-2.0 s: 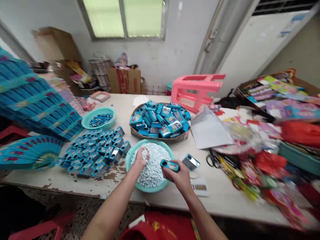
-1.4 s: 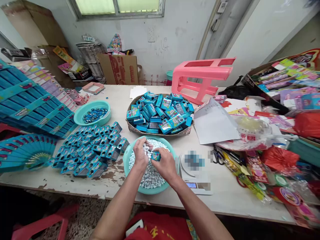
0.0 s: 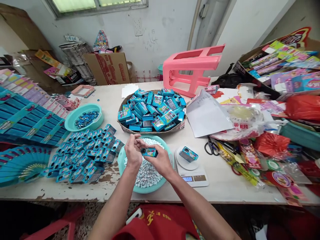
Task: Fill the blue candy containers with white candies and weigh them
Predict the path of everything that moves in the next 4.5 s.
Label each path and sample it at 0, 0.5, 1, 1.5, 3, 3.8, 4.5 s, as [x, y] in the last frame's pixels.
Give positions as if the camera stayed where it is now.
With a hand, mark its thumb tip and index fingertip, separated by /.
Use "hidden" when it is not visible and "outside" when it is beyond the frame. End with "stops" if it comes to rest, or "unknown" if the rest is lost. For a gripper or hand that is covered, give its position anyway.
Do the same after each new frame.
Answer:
blue candy container: [150, 153] [168, 158] [154, 154] [143, 152] [144, 150] [175, 169] [231, 173]
left hand: [131, 134]/[138, 135] [157, 151]/[154, 148] [142, 141]/[142, 146] [134, 135]/[135, 141] [136, 131]/[137, 136] [145, 143]/[145, 145] [151, 148]/[150, 147]
right hand: [147, 156]/[147, 148] [166, 162]/[168, 155] [153, 158]/[156, 151] [143, 155]/[144, 149] [142, 154]/[143, 147] [169, 176]/[172, 165] [231, 174]/[241, 175]

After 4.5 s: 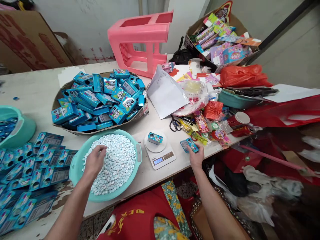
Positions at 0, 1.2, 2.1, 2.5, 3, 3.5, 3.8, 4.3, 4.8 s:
blue candy container: [155, 139] [117, 146] [156, 137] [158, 138] [158, 138] [158, 138] [159, 138] [143, 138] [122, 149]
blue candy container: [128, 105] [128, 105] [128, 105] [124, 97] [175, 132] [190, 148] [170, 122] [160, 128] [160, 128]
left hand: [108, 150]/[108, 149] [98, 144]/[102, 142] [122, 116]/[118, 108] [131, 106]/[120, 91] [174, 144]/[172, 120] [155, 141]/[158, 133] [156, 141]/[158, 135] [128, 131]/[135, 129] [106, 143]/[110, 142]
right hand: [189, 146]/[196, 144] [114, 152]/[110, 145] [157, 140]/[159, 136] [174, 142]/[177, 136] [179, 133]/[184, 123] [186, 149]/[192, 143] [168, 120]/[171, 116] [147, 143]/[148, 135] [123, 153]/[123, 143]

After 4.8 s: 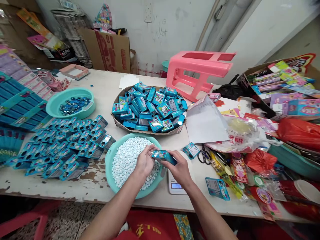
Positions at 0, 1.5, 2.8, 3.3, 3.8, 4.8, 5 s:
blue candy container: [163, 157] [168, 154] [87, 168] [94, 158] stops
blue candy container: [190, 151] [190, 151] [190, 151] [201, 145] [167, 167] [139, 163] [135, 164]
left hand: [148, 144]/[153, 145] [161, 142]/[163, 143] [90, 169]/[86, 165] [108, 160]/[105, 154] [138, 150]/[136, 149] [128, 140]/[129, 148] [125, 138]/[126, 144]
right hand: [163, 160]/[165, 152] [171, 159]/[174, 151] [199, 152]/[186, 144] [197, 150]/[198, 138] [169, 162]/[169, 154] [135, 166]/[138, 157] [132, 167]/[134, 157]

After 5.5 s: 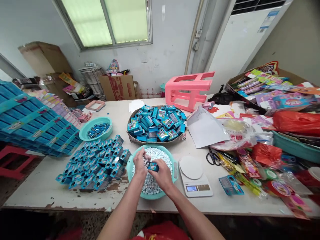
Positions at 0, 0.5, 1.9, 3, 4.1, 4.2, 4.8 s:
blue candy container: [153, 167] [153, 168] [165, 158] [158, 157] [162, 155] [161, 155] [197, 156]
left hand: [144, 147]/[145, 152] [144, 150]/[146, 153] [148, 147]/[148, 150] [145, 139]/[148, 144] [154, 137]/[153, 142] [154, 139]/[152, 143] [156, 134]/[154, 128]
right hand: [151, 169]/[152, 162] [151, 171]/[152, 164] [163, 161]/[165, 155] [155, 159]/[156, 152] [161, 157]/[162, 150] [160, 158]/[161, 151] [196, 156]/[198, 153]

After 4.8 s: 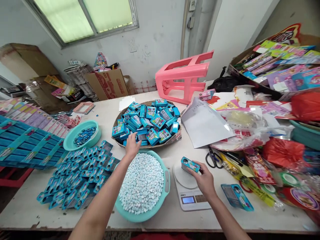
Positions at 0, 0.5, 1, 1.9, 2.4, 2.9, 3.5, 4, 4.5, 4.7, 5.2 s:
blue candy container: [142, 132] [136, 133] [143, 171] [173, 227] [159, 189] [140, 177] [141, 173] [141, 170] [140, 169] [140, 169] [153, 170]
left hand: [140, 142]/[138, 134] [134, 137]/[131, 132] [137, 179]/[140, 173] [154, 171]/[152, 168] [138, 163]/[138, 164] [121, 162]/[125, 167] [123, 156]/[126, 162] [125, 153]/[128, 157] [124, 151]/[128, 155] [127, 152]/[129, 157] [143, 168]/[141, 162]
right hand: [188, 168]/[192, 163] [199, 185]/[207, 176] [157, 188]/[161, 169] [171, 216]/[172, 209] [154, 196]/[157, 184] [135, 184]/[135, 174] [136, 179]/[135, 170] [137, 176]/[136, 167] [135, 174]/[135, 164] [135, 174]/[134, 165] [146, 173]/[148, 163]

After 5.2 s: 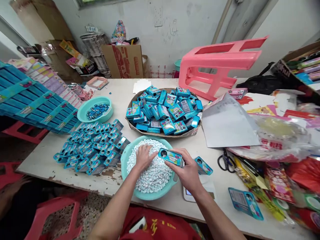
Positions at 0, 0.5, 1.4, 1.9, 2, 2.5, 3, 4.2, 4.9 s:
blue candy container: [170, 157] [167, 161] [156, 158] [158, 158] [157, 156] [154, 158] [163, 157] [190, 173] [239, 214]
left hand: [155, 152]/[153, 147] [150, 148]/[148, 153] [146, 137]/[146, 143] [149, 136]/[148, 139] [149, 136]/[148, 139] [151, 140]/[152, 142] [147, 139]/[150, 140] [159, 152]/[156, 153] [202, 159]/[205, 161]
right hand: [167, 159]/[169, 150] [164, 163]/[166, 155] [152, 162]/[154, 152] [152, 161]/[155, 150] [152, 161]/[155, 150] [150, 160]/[152, 152] [158, 162]/[162, 152] [186, 180]/[189, 168] [236, 218]/[237, 208]

